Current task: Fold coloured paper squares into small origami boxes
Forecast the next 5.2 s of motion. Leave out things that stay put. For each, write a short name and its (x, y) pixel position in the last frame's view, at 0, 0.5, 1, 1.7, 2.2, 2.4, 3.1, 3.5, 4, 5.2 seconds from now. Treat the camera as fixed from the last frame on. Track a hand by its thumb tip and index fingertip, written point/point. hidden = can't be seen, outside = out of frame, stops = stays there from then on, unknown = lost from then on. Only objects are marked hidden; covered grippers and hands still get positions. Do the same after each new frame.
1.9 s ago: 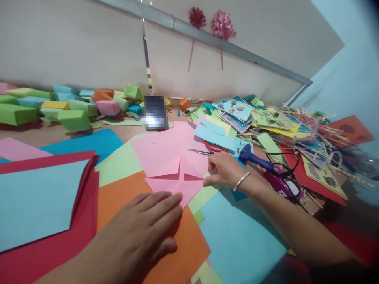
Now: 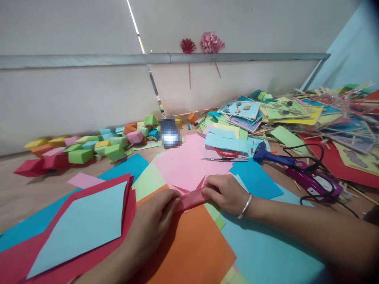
folded pink origami paper: (189, 198) (188, 197) (187, 193) (188, 190) (190, 196) (191, 197) (192, 200) (193, 185) (156, 204) (149, 202)
left hand: (178, 198)/(178, 208) (177, 194)/(176, 184) (179, 199)/(173, 198) (185, 196)/(180, 199) (182, 197)/(179, 207) (179, 199)/(182, 197) (178, 200)/(182, 191) (168, 186)/(178, 177) (172, 205)/(181, 190) (164, 195)/(167, 182)
right hand: (203, 190)/(206, 195) (204, 188)/(206, 190) (199, 190)/(203, 177) (199, 195)/(205, 189) (200, 201)/(199, 188) (202, 199)/(203, 191) (211, 194)/(197, 189) (210, 190)/(209, 192) (200, 222)/(190, 231) (155, 198)/(151, 203)

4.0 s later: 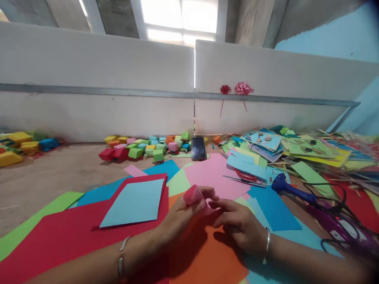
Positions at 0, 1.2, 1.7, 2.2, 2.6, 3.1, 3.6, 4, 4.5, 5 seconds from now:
folded pink origami paper: (195, 197) (189, 195) (186, 193) (183, 191) (192, 200) (198, 196) (203, 194) (204, 195) (207, 199) (205, 198)
left hand: (208, 200)/(212, 193) (197, 195)/(199, 186) unknown
right hand: (221, 226)/(213, 230) (198, 191)/(193, 195) (172, 190)/(171, 192) outside/(224, 281) (211, 198)/(198, 196) (204, 192)/(202, 195) (208, 190)/(209, 193) (207, 196)/(211, 196) (210, 203)/(218, 207) (209, 197)/(212, 204)

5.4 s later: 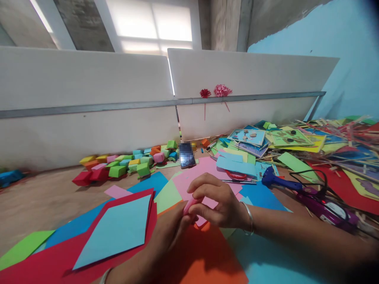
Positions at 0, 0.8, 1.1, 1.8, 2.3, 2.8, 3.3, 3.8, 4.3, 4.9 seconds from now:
folded pink origami paper: (191, 207) (191, 204) (190, 204) (189, 212) (187, 216) (194, 227) (195, 242) (180, 241) (184, 208) (192, 205)
left hand: (190, 214)/(193, 219) (187, 209)/(191, 209) (185, 205)/(191, 203) (182, 208)/(184, 216) (183, 205)/(182, 215) (189, 198)/(184, 210) (196, 205)/(189, 219) (197, 207)/(193, 217) (190, 202)/(190, 207) (185, 199)/(185, 196)
right hand: (190, 207)/(192, 208) (191, 209)/(191, 200) (191, 205)/(195, 202) (189, 207)/(197, 209) (190, 203)/(190, 210) (189, 200)/(192, 204) (193, 206)/(193, 209) (189, 206)/(193, 210) (190, 197)/(188, 196) (201, 197)/(203, 203)

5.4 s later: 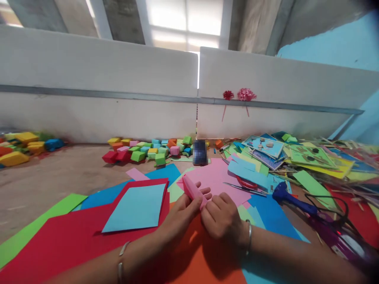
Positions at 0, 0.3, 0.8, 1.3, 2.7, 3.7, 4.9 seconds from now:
folded pink origami paper: (194, 192) (191, 187) (201, 202) (204, 209) (202, 200) (194, 189) (194, 190)
left hand: (203, 193)/(205, 187) (199, 193)/(201, 189) (197, 209)/(210, 204) (191, 216)/(208, 208) (201, 203)/(210, 204) (196, 194)/(203, 200) (193, 189)/(199, 190)
right hand: (206, 205)/(206, 215) (195, 215)/(199, 217) (212, 195)/(210, 200) (212, 201)/(222, 209) (207, 195)/(210, 200) (197, 181)/(202, 190) (198, 178)/(206, 184)

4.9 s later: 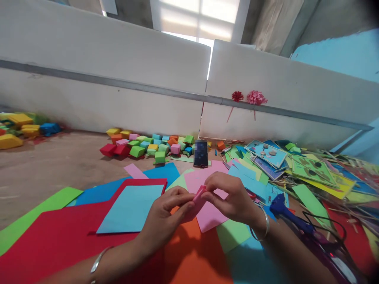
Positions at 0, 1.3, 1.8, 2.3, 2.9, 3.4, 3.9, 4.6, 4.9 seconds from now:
folded pink origami paper: (195, 204) (197, 193) (192, 201) (196, 202) (192, 195) (192, 200) stops
left hand: (193, 201)/(200, 203) (184, 190)/(188, 195) (187, 195)/(187, 202) (190, 198)/(186, 203) (178, 196)/(181, 203) (179, 205)/(180, 212) (178, 203)/(181, 212) (172, 214)/(175, 223) (178, 211)/(180, 214)
right hand: (200, 193)/(208, 199) (205, 187)/(205, 194) (193, 201)/(195, 203) (207, 194)/(208, 200) (202, 192)/(207, 197) (202, 195)/(207, 201) (204, 198)/(207, 203) (203, 209)/(204, 216) (202, 213)/(200, 221)

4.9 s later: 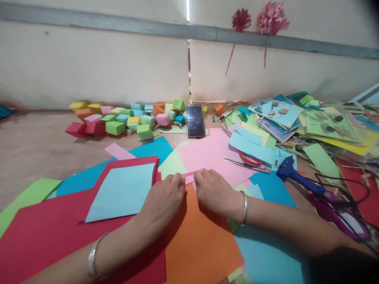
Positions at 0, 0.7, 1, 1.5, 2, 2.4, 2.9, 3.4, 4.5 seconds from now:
folded pink origami paper: (189, 177) (189, 177) (191, 177) (193, 176) (194, 176) (197, 176) (192, 178) (187, 179) (187, 179)
left hand: (176, 187)/(179, 189) (191, 204)/(181, 198) (193, 197)/(180, 195) (196, 193)/(185, 183) (194, 193)/(185, 182) (195, 193)/(185, 184) (194, 195)/(181, 184) (189, 197)/(170, 197) (190, 202)/(181, 178)
right hand: (202, 187)/(202, 193) (201, 181)/(200, 181) (205, 180)/(204, 185) (207, 179)/(203, 178) (206, 181)/(205, 183) (215, 175)/(213, 179) (204, 185)/(205, 188) (205, 186)/(206, 188) (200, 190)/(191, 173)

